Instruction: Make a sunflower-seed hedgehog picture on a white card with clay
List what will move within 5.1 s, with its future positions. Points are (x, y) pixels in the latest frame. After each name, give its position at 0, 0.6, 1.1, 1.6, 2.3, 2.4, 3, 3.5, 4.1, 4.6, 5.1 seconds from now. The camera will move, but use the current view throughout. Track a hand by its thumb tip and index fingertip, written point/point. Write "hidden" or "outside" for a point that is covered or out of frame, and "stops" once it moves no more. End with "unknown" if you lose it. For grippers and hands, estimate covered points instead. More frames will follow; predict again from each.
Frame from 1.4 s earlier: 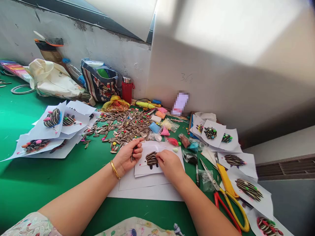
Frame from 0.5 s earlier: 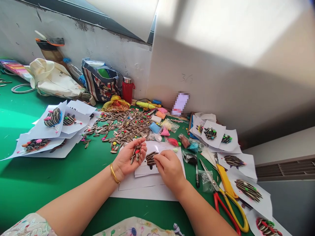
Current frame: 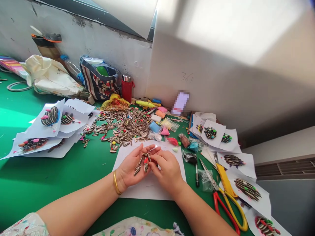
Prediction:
handful of sunflower seeds: (142, 163) (136, 155) (133, 153) (133, 153) (133, 153) (133, 153) (133, 153) (134, 154) (140, 159) (142, 169) (140, 173)
striped sunflower seed: (149, 159) (163, 154) (159, 155) (158, 153) (158, 154) (158, 154) (158, 153) hidden hidden hidden hidden
striped sunflower seed: hidden hidden hidden hidden hidden hidden hidden hidden (146, 160) (156, 156) (157, 157)
left hand: (145, 144)/(153, 146) (139, 141)/(141, 141) (138, 140)/(137, 141) (138, 140)/(137, 141) (138, 140)/(137, 142) (138, 140)/(137, 142) (138, 140)/(137, 142) (137, 140)/(138, 141) (142, 143)/(149, 144) (158, 155)/(152, 161) (159, 156)/(153, 162)
right hand: (152, 161)/(149, 158) (168, 154)/(166, 157) (162, 156)/(161, 158) (161, 155)/(159, 158) (162, 155)/(159, 155) (162, 155)/(159, 156) (162, 153)/(160, 156) (163, 151)/(161, 153) (150, 163)/(148, 159) (160, 158)/(155, 156) (160, 158)/(157, 159)

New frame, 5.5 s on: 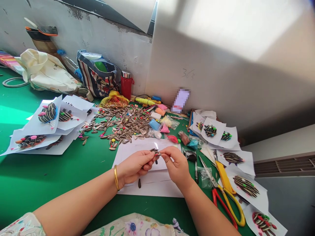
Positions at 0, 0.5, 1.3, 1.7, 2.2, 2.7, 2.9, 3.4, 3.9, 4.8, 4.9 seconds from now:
handful of sunflower seeds: hidden hidden hidden (130, 141) (145, 158) (133, 143) (132, 141) (132, 142) (133, 142) (146, 155) (146, 155)
striped sunflower seed: (157, 153) (155, 154) (155, 153) (154, 156) (147, 161) (164, 153) (160, 156) (156, 156) (155, 156) hidden hidden
left hand: (158, 153)/(154, 161) (158, 156)/(153, 159) (151, 147)/(149, 150) (124, 132)/(136, 128) (145, 144)/(157, 144) (130, 133)/(140, 131) (129, 134)/(136, 131) (129, 135)/(137, 132) (129, 135)/(138, 132) (143, 143)/(154, 145) (142, 142)/(154, 145)
right hand: (164, 155)/(159, 154) (160, 159)/(154, 154) (157, 159)/(154, 153) (158, 159)/(153, 156) (149, 161)/(147, 161) (167, 155)/(165, 155) (165, 156)/(161, 155) (160, 157)/(157, 157) (159, 156)/(156, 158) (141, 169)/(138, 170) (145, 168)/(142, 170)

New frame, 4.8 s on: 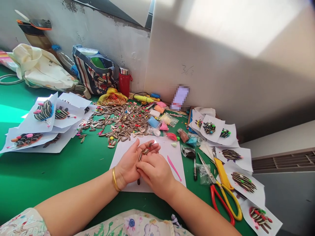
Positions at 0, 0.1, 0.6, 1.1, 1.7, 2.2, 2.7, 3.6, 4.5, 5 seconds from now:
handful of sunflower seeds: (144, 153) (144, 153) (137, 141) (134, 141) (135, 141) (136, 141) (135, 141) (133, 141) (149, 151) (134, 138)
striped sunflower seed: (138, 182) (138, 182) (138, 182) (138, 182) (138, 182) (138, 181) (153, 154) (155, 153) hidden hidden
left hand: (141, 140)/(153, 142) (141, 140)/(153, 142) (129, 132)/(142, 132) (128, 132)/(138, 131) (128, 132)/(139, 132) (129, 132)/(141, 131) (129, 132)/(139, 132) (128, 133)/(137, 132) (141, 140)/(156, 144) (126, 130)/(138, 130)
right hand: (139, 167)/(137, 168) (143, 165)/(141, 168) (163, 153)/(162, 155) (159, 154)/(157, 156) (158, 154)/(157, 157) (141, 175)/(137, 176) (160, 155)/(154, 154) (160, 152)/(158, 154) (145, 161)/(141, 159) (167, 151)/(162, 149)

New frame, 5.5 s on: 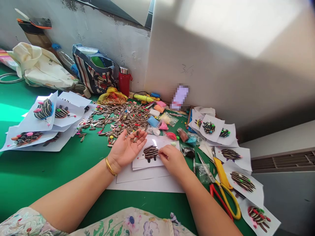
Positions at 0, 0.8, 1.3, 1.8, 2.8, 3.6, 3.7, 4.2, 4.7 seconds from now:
handful of sunflower seeds: (134, 138) (135, 139) (143, 142) hidden hidden hidden hidden hidden hidden
striped sunflower seed: hidden hidden hidden hidden (163, 148) (157, 155) stops
left hand: (127, 130)/(138, 130) (128, 130)/(139, 130) (134, 132)/(148, 133) (147, 141)/(162, 143) (129, 125)/(130, 122) (145, 143)/(145, 146) stops
right hand: (161, 154)/(158, 155) (160, 154)/(157, 155) (156, 153)/(152, 151) (150, 157)/(146, 156) (165, 146)/(164, 144) (159, 155)/(156, 156) stops

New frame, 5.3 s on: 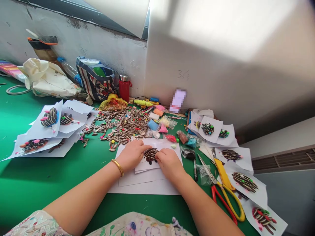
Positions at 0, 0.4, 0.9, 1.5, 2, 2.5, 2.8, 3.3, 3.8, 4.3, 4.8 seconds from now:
left hand: (142, 149)/(152, 147) (143, 149)/(150, 147) (145, 147)/(150, 146) (140, 142)/(144, 134) (141, 143)/(146, 139) (141, 143)/(146, 141) (151, 152)/(155, 147) (166, 167)/(163, 168) (145, 139)/(147, 140) (145, 140)/(147, 141) (145, 136)/(147, 138)
right hand: (158, 157)/(156, 159) (158, 157)/(158, 155) (173, 144)/(170, 138) (171, 145)/(166, 139) (172, 145)/(167, 138) (172, 146)/(167, 139) (171, 145)/(167, 139) (171, 146)/(168, 139) (177, 144)/(176, 136) (172, 144)/(169, 139) (172, 140)/(168, 137)

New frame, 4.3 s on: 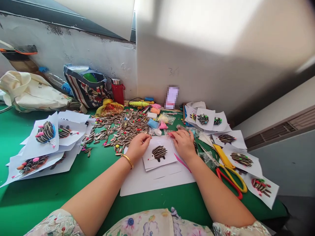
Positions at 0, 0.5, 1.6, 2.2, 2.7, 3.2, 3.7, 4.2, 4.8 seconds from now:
small bag of red clay: (171, 136) (171, 136) (173, 136) (162, 148) stops
left hand: (150, 138)/(151, 140) (150, 134)/(152, 136) (151, 147)/(156, 143) (154, 145)/(156, 145) (159, 150)/(159, 146) (158, 150)/(156, 153) (158, 150)/(157, 153) (158, 149)/(160, 149) (158, 149)/(160, 148)
right hand: (175, 138)/(171, 134) (174, 135)/(170, 132) (172, 138)/(170, 130) (164, 149)/(160, 144) (164, 149)/(160, 147) (162, 151)/(159, 150) stops

